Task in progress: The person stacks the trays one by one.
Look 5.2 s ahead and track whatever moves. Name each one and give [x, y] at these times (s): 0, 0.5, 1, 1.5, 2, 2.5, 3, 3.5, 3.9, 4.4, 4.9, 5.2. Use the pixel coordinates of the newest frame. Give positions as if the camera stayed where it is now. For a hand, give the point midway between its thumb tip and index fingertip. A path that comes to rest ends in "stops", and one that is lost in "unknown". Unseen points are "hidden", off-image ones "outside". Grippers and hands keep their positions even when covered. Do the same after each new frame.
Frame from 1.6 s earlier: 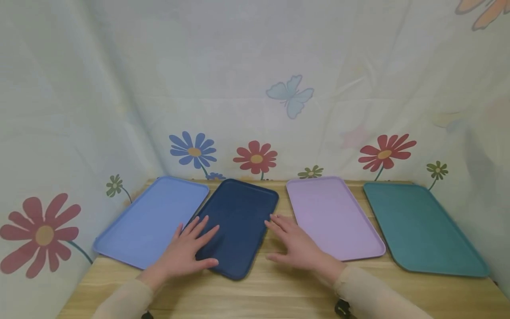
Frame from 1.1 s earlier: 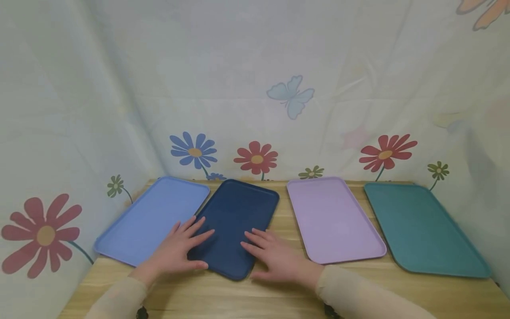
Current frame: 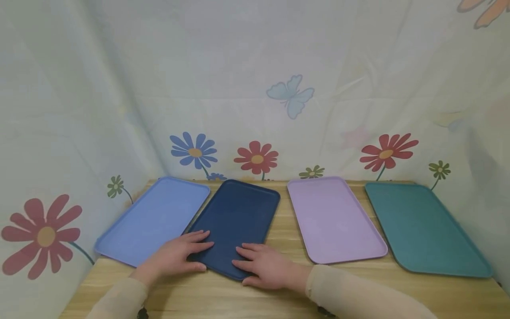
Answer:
dark navy tray: [233, 226] [243, 226] [250, 224] stops
left hand: [207, 253] [220, 257] [230, 258] [235, 258] [235, 257] [248, 237] [261, 230] [274, 228] [283, 225] [289, 226] [298, 232] [303, 232]
right hand: [233, 269] [252, 268] [266, 263] [272, 260] [273, 259] [285, 243] [301, 233] [320, 223] [333, 214] [347, 203] stops

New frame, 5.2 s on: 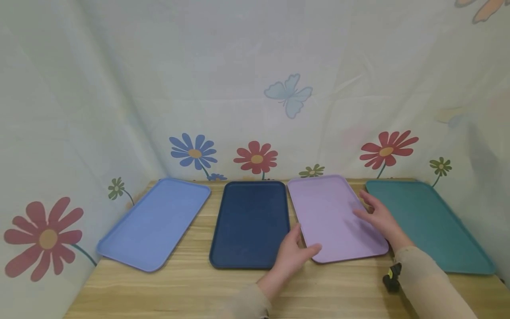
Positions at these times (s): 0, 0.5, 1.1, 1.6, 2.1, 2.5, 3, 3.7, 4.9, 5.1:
lilac tray: [335, 217] [335, 217] [335, 216] [335, 217] [335, 217] [335, 217] [336, 216] [334, 212] [319, 210] [314, 210]
left hand: [303, 231] [309, 235] [314, 240] [314, 246] [307, 244] [307, 244] [308, 243] [305, 233] [281, 231] [276, 231]

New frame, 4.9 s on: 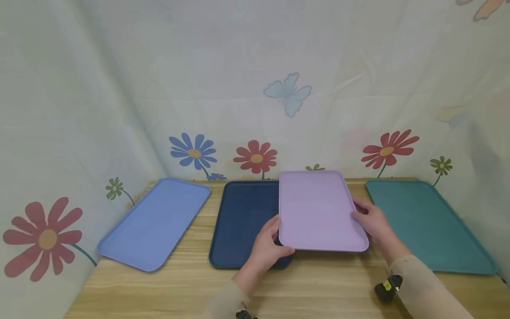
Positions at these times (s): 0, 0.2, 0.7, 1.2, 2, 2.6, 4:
lilac tray: [319, 210] [314, 210] [303, 209] [288, 210] [270, 213] [261, 215] [252, 220]
left hand: [280, 231] [275, 231] [263, 230] [248, 232] [230, 239] [221, 240] [211, 245]
right hand: [344, 204] [341, 203] [330, 204] [317, 206] [300, 209] [290, 210] [281, 216]

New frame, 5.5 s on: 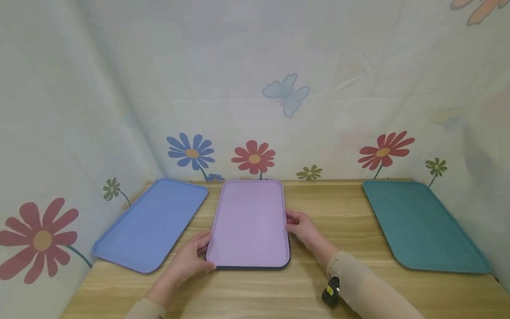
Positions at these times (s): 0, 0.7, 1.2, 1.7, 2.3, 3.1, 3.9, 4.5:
left hand: [210, 247] [212, 239] [210, 235] [228, 224] [256, 225] [278, 229] [294, 234] [306, 238]
right hand: [280, 218] [281, 217] [283, 219] [294, 215] [331, 209] [366, 207] [374, 220] [365, 224]

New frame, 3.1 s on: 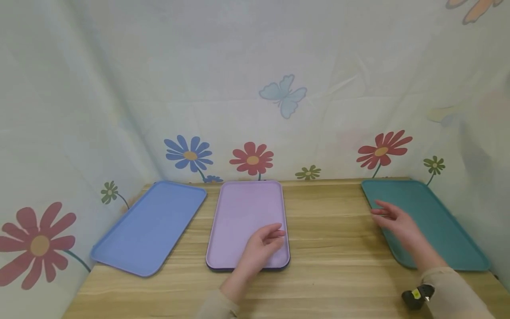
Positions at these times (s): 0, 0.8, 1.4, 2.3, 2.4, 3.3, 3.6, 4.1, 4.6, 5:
teal tray: [419, 222] [420, 223] [412, 224] [384, 226] [382, 226] stops
left hand: [277, 230] [293, 235] [305, 238] [315, 238] [316, 239] [326, 238] [329, 239] [333, 239] stops
right hand: [365, 207] [373, 219] [364, 223] [339, 227] [337, 228] [342, 220] [358, 215] [387, 212] [406, 213] [410, 217]

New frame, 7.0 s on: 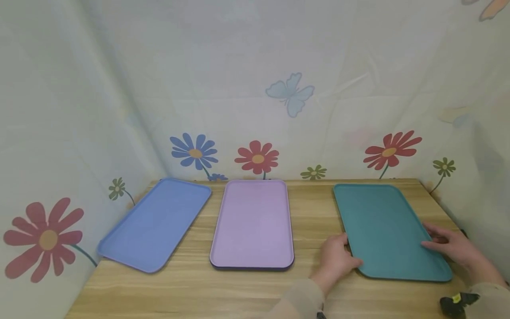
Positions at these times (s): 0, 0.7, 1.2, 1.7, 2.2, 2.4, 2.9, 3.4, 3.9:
teal tray: [386, 230] [386, 232] [383, 233] [374, 230] [364, 227] [357, 225] [339, 220] [320, 217] [300, 216]
left hand: [353, 248] [347, 247] [342, 245] [331, 238] [319, 236] [312, 234] [292, 233] [274, 231] [254, 231]
right hand: [414, 229] [414, 229] [412, 231] [405, 229] [394, 228] [387, 227] [370, 222] [351, 218] [331, 217]

